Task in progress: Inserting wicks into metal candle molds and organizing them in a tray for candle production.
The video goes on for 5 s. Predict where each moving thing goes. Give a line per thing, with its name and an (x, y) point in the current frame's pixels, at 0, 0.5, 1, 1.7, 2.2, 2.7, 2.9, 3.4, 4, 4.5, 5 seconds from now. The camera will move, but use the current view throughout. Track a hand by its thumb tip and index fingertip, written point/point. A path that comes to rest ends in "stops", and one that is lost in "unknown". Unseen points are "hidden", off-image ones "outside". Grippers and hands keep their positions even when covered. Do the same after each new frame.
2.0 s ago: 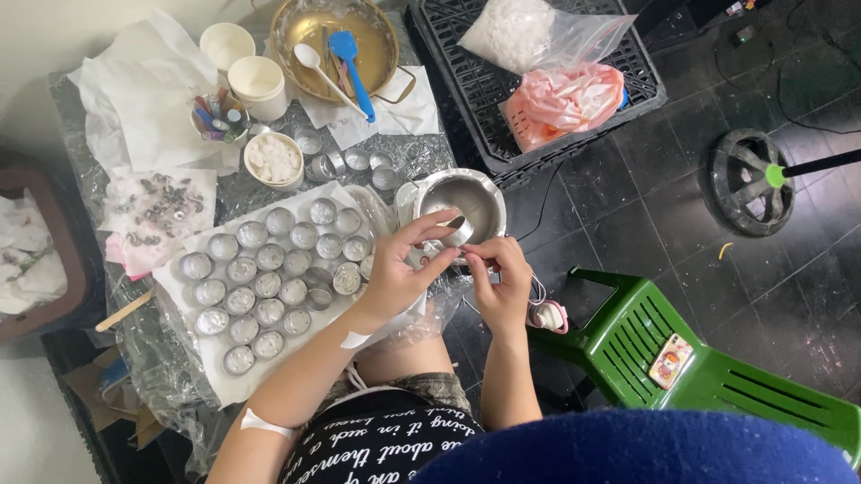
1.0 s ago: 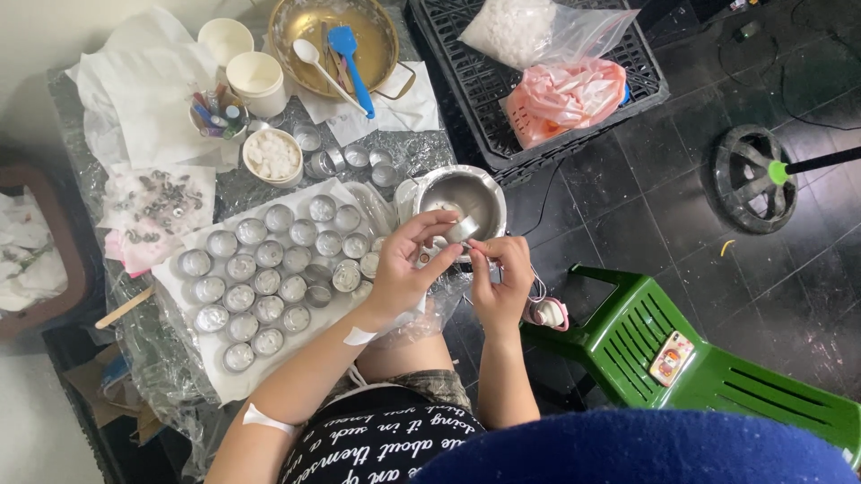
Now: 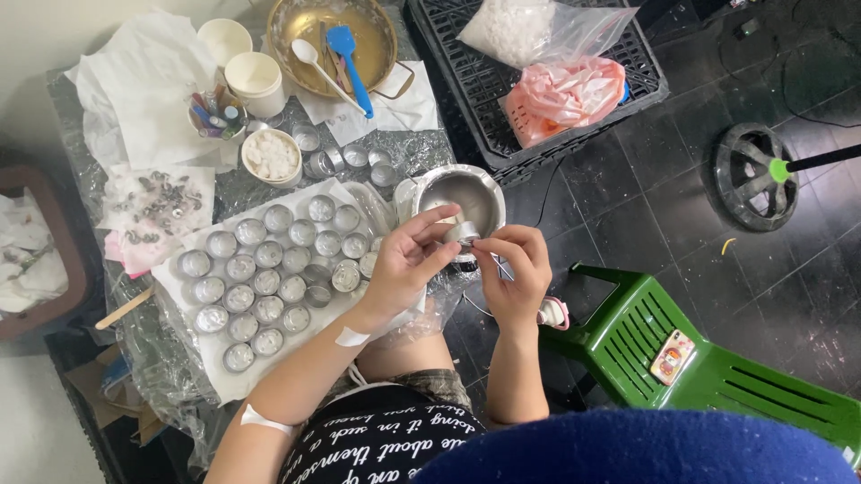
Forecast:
left hand: (454, 249)/(458, 209) (457, 251)/(459, 211) (458, 247)/(453, 211) (457, 246)/(447, 216) (457, 251)/(448, 216) (455, 251)/(451, 225) (455, 254)/(449, 229) (451, 244)/(445, 212) (450, 242)/(442, 204) (455, 244)/(441, 224) (456, 243)/(454, 213)
right hand: (472, 247)/(482, 241) (481, 241)/(489, 241) (470, 244)/(478, 242) (469, 246)/(475, 245) (470, 249)/(477, 247) (469, 249)/(477, 249) (470, 250)/(476, 248) (491, 234)/(489, 227) (475, 224)/(487, 236) (477, 243)/(479, 232) (473, 244)/(476, 241)

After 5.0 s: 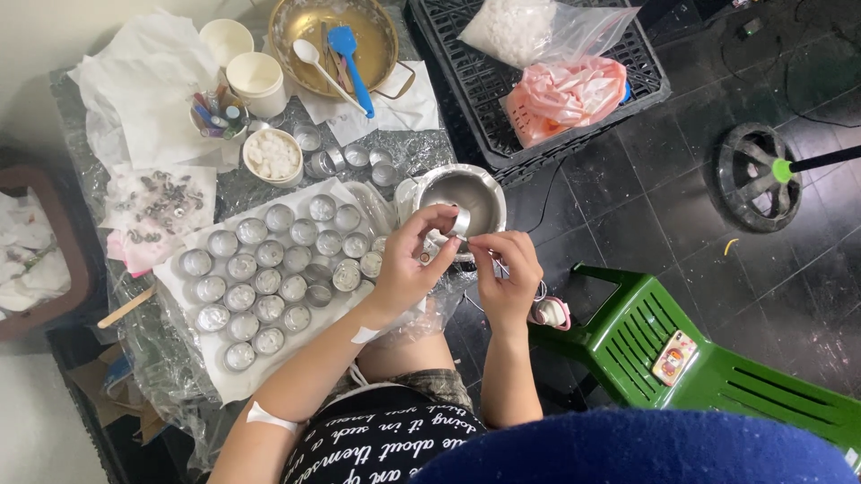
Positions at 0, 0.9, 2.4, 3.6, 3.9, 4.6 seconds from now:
small aluminum tealight cup: (459, 223) (461, 222) (468, 239) (457, 230) (459, 239) (458, 238)
left hand: (457, 242)/(455, 213) (466, 235)/(472, 215) (458, 258)/(454, 220) (443, 238)/(445, 233) (451, 241)/(451, 242) (456, 249)/(455, 243)
right hand: (474, 243)/(477, 240) (509, 233)/(512, 228) (483, 243)/(479, 221) (482, 245)/(487, 241) stops

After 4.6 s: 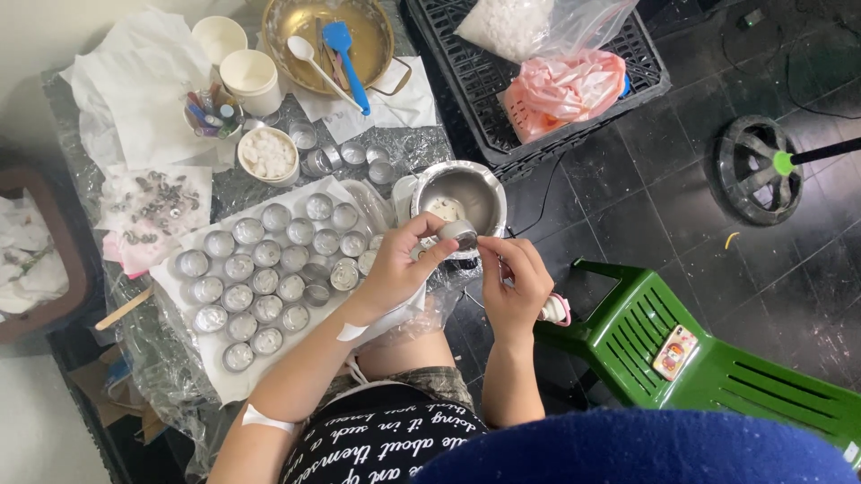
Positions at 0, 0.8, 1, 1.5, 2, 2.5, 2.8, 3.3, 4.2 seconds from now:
small aluminum tealight cup: (457, 235) (456, 242) (456, 244) (467, 219) (467, 214) (467, 220) (465, 223) (465, 228) (466, 231)

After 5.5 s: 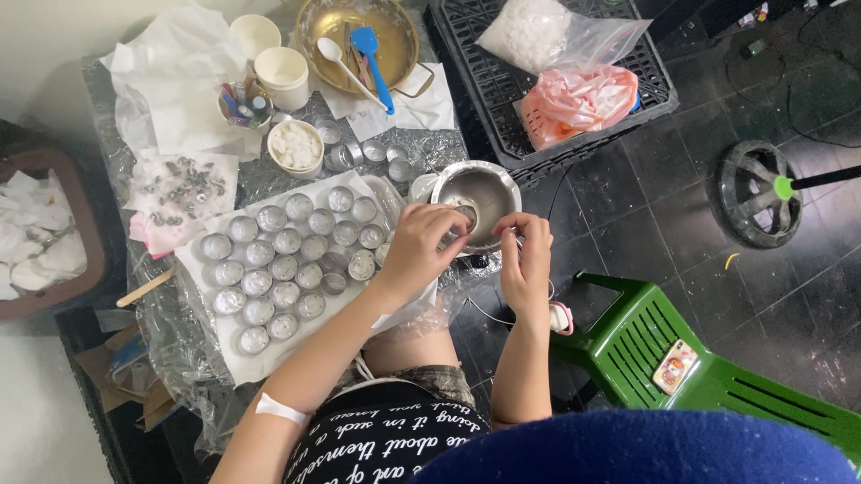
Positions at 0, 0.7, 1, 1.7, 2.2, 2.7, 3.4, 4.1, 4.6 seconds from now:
small aluminum tealight cup: (463, 218) (486, 222) (485, 219) (437, 249) (377, 261) (359, 263) (359, 295) stops
aluminum tealight cup with wax residue: hidden hidden hidden hidden (404, 261) (404, 261) (397, 264) (381, 258) (354, 258)
left hand: (467, 237)/(460, 230) (478, 250)/(475, 245) (472, 233)/(471, 204) (438, 272)/(437, 231) (395, 279)/(388, 241) (376, 278)/(358, 247) (370, 321)/(359, 284) (341, 277)/(332, 262) (341, 274)/(333, 257)
right hand: (507, 231)/(502, 227) (493, 222)/(501, 213) (501, 217)/(507, 211) (448, 236)/(453, 230) (453, 229)/(455, 221) (398, 281)/(396, 267) (377, 262)/(386, 246) (386, 271)/(401, 250) (376, 249)/(377, 239)

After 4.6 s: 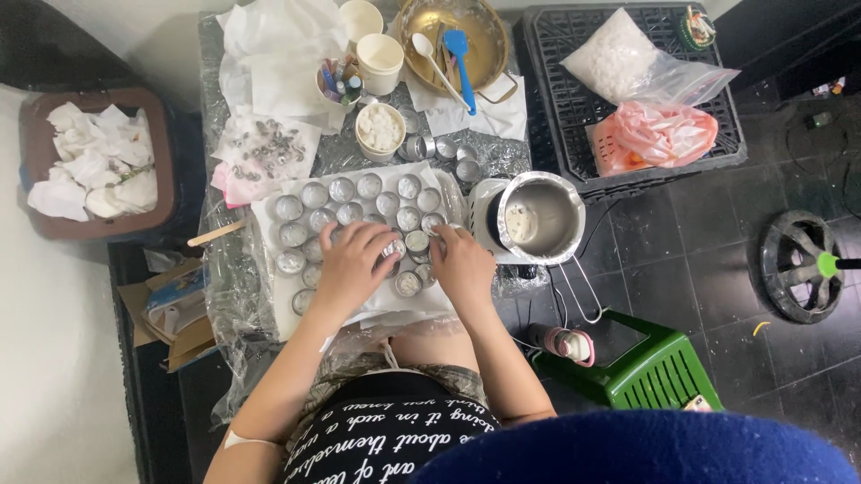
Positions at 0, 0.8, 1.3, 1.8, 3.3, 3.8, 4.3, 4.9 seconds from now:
small aluminum tealight cup: (447, 230) (432, 231) (470, 228) (532, 221) (528, 223) (527, 214) stops
left hand: (398, 255)/(395, 237) (418, 260)/(409, 214) (471, 251)/(477, 211) (528, 241)/(535, 203) (521, 240)/(536, 209) (521, 228)/(531, 196) (522, 231)/(523, 207) (525, 228)/(528, 212)
right hand: (433, 239)/(436, 230) (453, 234)/(446, 234) (481, 241)/(497, 221) (558, 225)/(559, 215) (541, 228)/(543, 226) (557, 226)/(558, 216) (552, 228)/(546, 214) (543, 225)/(544, 219)

